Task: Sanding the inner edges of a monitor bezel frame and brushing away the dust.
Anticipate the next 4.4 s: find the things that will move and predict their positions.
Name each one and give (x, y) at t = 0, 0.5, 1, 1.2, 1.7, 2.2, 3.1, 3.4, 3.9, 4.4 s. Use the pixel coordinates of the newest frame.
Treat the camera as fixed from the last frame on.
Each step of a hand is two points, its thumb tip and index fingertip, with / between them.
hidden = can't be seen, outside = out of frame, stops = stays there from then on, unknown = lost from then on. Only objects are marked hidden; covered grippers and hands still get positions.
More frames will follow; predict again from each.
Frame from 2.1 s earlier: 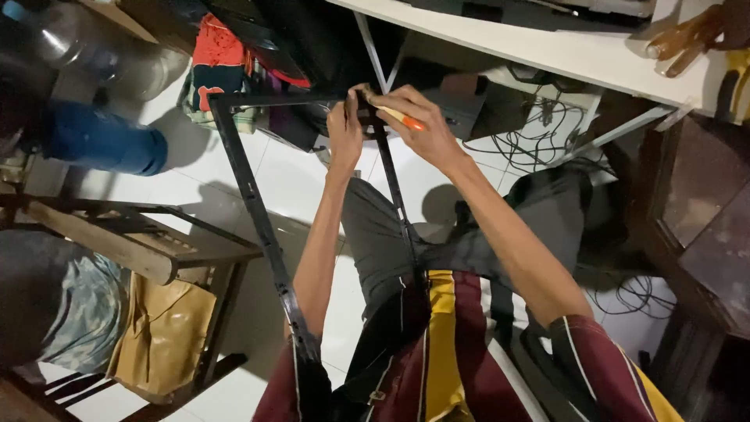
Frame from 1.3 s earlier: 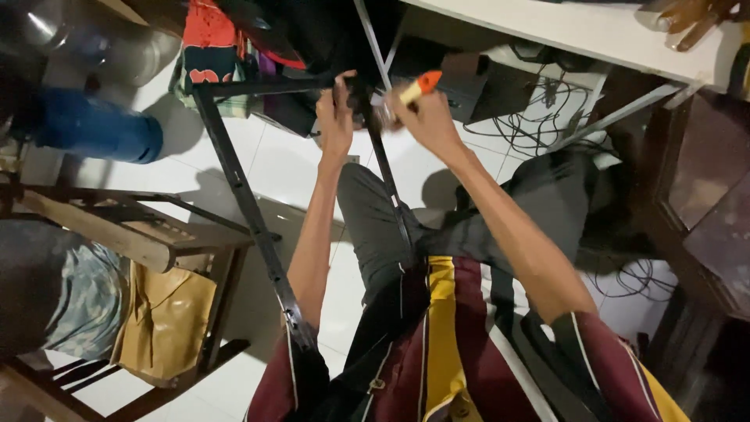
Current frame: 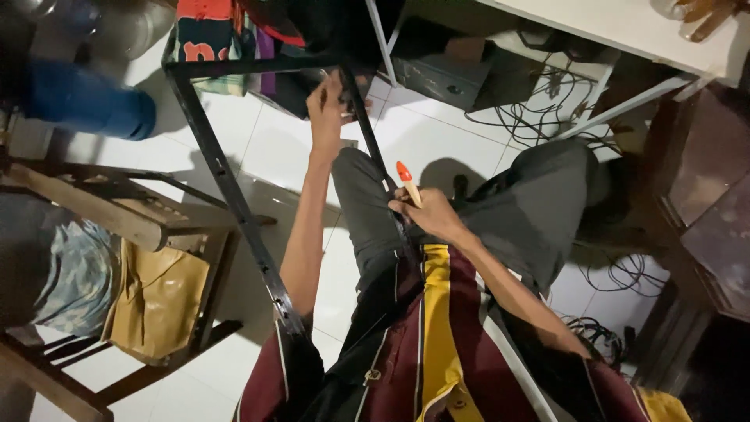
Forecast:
black monitor bezel frame: (302, 182) (306, 167) (304, 160) (304, 148) (295, 129) (280, 115) (316, 155) (299, 147) (288, 131) (270, 133)
paintbrush with orange-tipped wooden handle: (414, 195) (419, 153) (423, 127) (431, 89) (404, 104) (406, 104) (380, 61) (396, 111) (404, 98) (452, 127)
left hand: (335, 79)/(352, 78) (370, 125)/(382, 112) (353, 92)/(374, 87) (351, 77)/(370, 67) (340, 54)/(355, 45) (335, 38)/(357, 37) (361, 85)/(372, 84) (333, 70)/(352, 61) (320, 49)/(344, 40) (304, 47)/(328, 40)
right hand: (394, 204)/(397, 202) (398, 163)/(400, 159) (409, 131)/(412, 144) (423, 76)/(413, 96) (385, 110)/(388, 105) (389, 103)/(389, 97) (356, 63)/(363, 53) (375, 120)/(381, 110) (388, 106)/(382, 90) (440, 132)/(435, 144)

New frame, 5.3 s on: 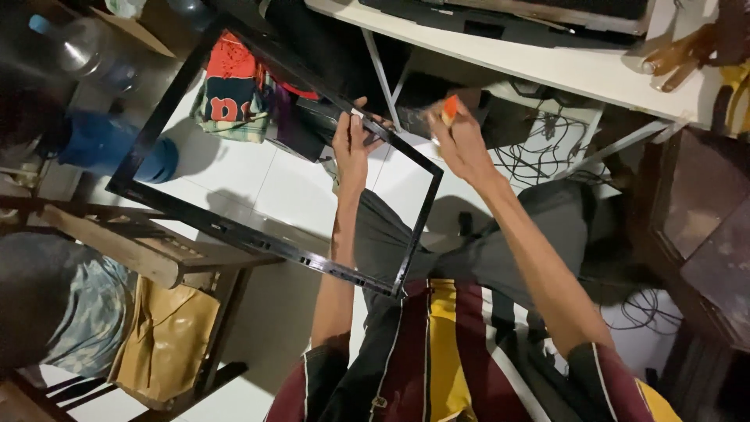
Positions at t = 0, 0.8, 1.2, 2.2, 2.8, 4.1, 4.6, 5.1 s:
black monitor bezel frame: (291, 166) (292, 162) (290, 159) (272, 174) (266, 177) (264, 198) (314, 219) (334, 227)
paintbrush with orange-tipped wooden handle: (445, 120) (396, 119) (387, 124) (386, 131) (419, 154) (434, 174) (459, 149) (463, 142)
left hand: (355, 115)/(362, 99) (365, 114)/(357, 101) (352, 110)/(359, 100) (333, 102)/(324, 98) (317, 113)/(318, 108) (309, 126)/(310, 107) (341, 146)/(334, 118) (340, 157)/(344, 130)
right hand: (429, 115)/(430, 124) (383, 126)/(377, 116) (372, 125)/(361, 116) (372, 134)/(364, 123) (407, 159)/(402, 150) (416, 162)/(414, 169) (445, 142)/(439, 152) (450, 134)/(442, 151)

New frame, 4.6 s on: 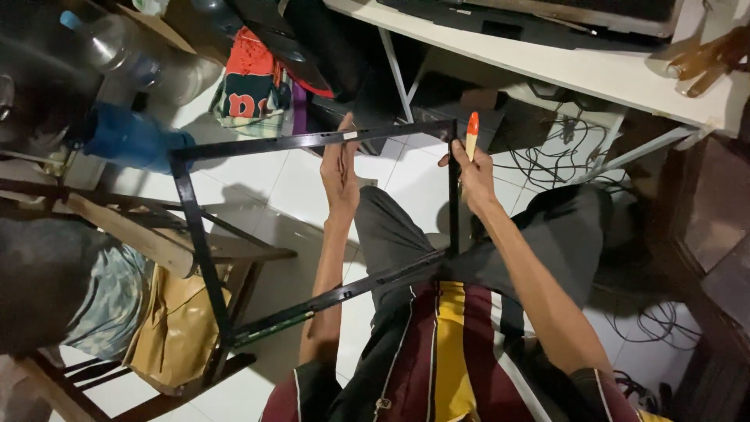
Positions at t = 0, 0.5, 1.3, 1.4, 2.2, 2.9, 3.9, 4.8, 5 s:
black monitor bezel frame: (322, 217) (341, 225) (358, 280) (361, 283) (360, 276) (359, 278) (357, 279) (359, 248) (362, 242)
paintbrush with orange-tipped wooden handle: (470, 150) (474, 143) (433, 152) (433, 155) (435, 158) (424, 167) (456, 170) (421, 119) (444, 147)
left hand: (349, 145)/(344, 117) (349, 156)/(353, 129) (397, 155)/(413, 150) (398, 159)/(408, 160) (395, 158)/(408, 143) (393, 160)/(407, 145) (385, 161)/(398, 152) (360, 110)/(382, 77) (364, 113)/(383, 78)
right hand: (455, 142)/(450, 152) (461, 134)/(453, 152) (414, 155)/(420, 169) (413, 158)/(419, 170) (416, 156)/(415, 141) (406, 164)/(404, 155) (443, 167)/(447, 158) (404, 126)/(401, 110) (426, 148)/(428, 137)

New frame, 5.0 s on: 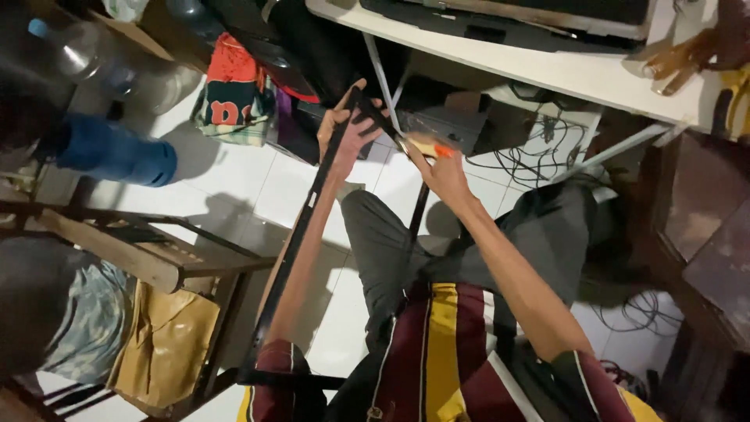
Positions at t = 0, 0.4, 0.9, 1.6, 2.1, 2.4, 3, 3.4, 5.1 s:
black monitor bezel frame: (349, 246) (342, 243) (345, 237) (367, 233) (356, 236) (349, 235) (358, 209) (354, 216) (354, 222)
paintbrush with orange-tipped wooden handle: (427, 148) (431, 145) (398, 105) (408, 95) (446, 122) (491, 121) (432, 183) (420, 179) (419, 131)
left hand: (346, 117)/(363, 81) (322, 100)/(343, 65) (328, 99)/(345, 56) (348, 94)/(378, 64) (337, 93)/(355, 59) (328, 90)/(346, 54) (310, 87)/(325, 51) (275, 96)/(353, 76) (330, 104)/(372, 87)
right hand: (409, 150)/(410, 138) (419, 152)/(418, 139) (381, 109)/(377, 87) (388, 102)/(377, 78) (431, 126)/(429, 110) (480, 130)/(472, 127) (415, 182)/(415, 180) (403, 181)/(403, 176) (411, 133)/(406, 121)

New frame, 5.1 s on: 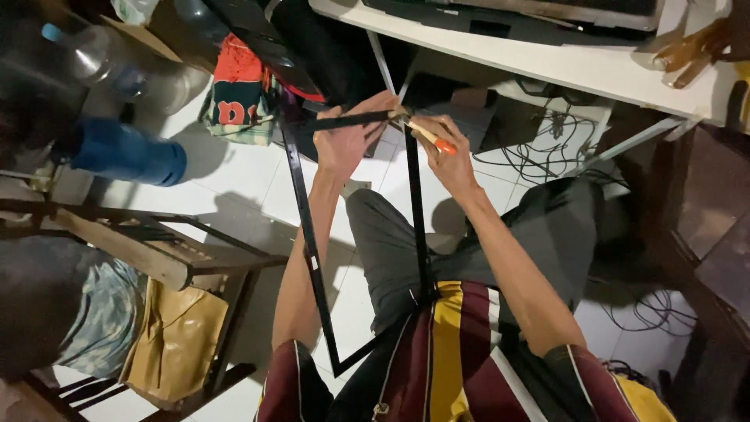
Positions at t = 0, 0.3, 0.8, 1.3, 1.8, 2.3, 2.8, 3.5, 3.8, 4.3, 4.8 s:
black monitor bezel frame: (359, 223) (358, 224) (356, 223) (356, 228) (352, 225) (352, 228) (353, 226) (351, 224) (350, 225) (350, 224) (344, 229)
paintbrush with orange-tipped wooden handle: (424, 132) (433, 128) (434, 137) (432, 123) (418, 117) (411, 116) (418, 121) (400, 144) (425, 126) (413, 117) (414, 134)
left hand: (335, 106)/(377, 89) (334, 103)/(378, 89) (318, 92)/(361, 106) (372, 114)/(395, 98) (363, 105)/(391, 95) (368, 102)/(397, 92) (371, 98)/(393, 99) (368, 101)/(396, 99) (367, 103)/(395, 98) (359, 107)/(395, 97) (350, 109)/(388, 99)
right hand: (416, 134)/(411, 122) (422, 130)/(423, 121) (419, 138)/(416, 133) (414, 127)/(413, 120) (404, 125)/(407, 125) (396, 120)/(399, 116) (399, 122)/(400, 116) (394, 144)/(383, 128) (408, 127)/(404, 115) (401, 124)/(400, 118) (404, 141)/(401, 137)

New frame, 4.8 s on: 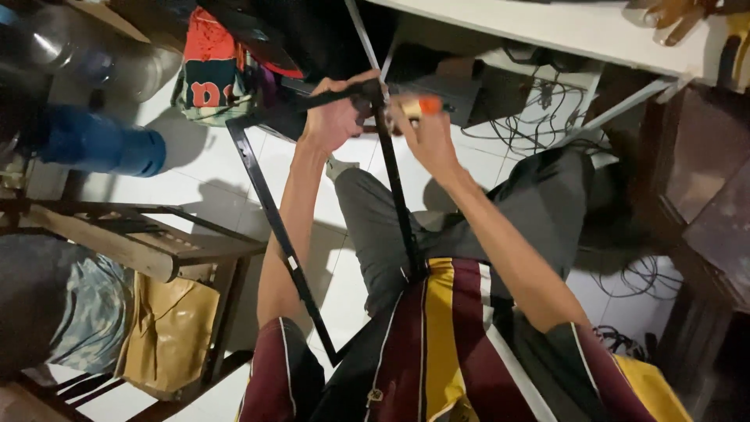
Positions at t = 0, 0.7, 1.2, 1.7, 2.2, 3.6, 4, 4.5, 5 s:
black monitor bezel frame: (337, 211) (338, 211) (337, 209) (337, 215) (339, 218) (328, 210) (330, 205) (320, 174) (312, 161)
paintbrush with orange-tipped wooden handle: (409, 109) (418, 202) (412, 141) (395, 109) (400, 118) (423, 183) (449, 135) (384, 70) (388, 105)
left hand: (340, 82)/(381, 71) (337, 83)/(375, 74) (341, 75)/(379, 63) (344, 79)/(371, 73) (343, 80)/(357, 87) (319, 93)/(355, 76) (373, 140)/(385, 125) (360, 99)/(368, 85) (342, 75)/(349, 52)
right hand: (398, 117)/(395, 113) (410, 199)/(407, 198) (396, 141)/(403, 145) (385, 104)/(382, 95) (386, 117)/(379, 104) (416, 186)/(409, 185) (436, 133)/(430, 132) (372, 81)/(370, 68) (381, 116)/(376, 106)

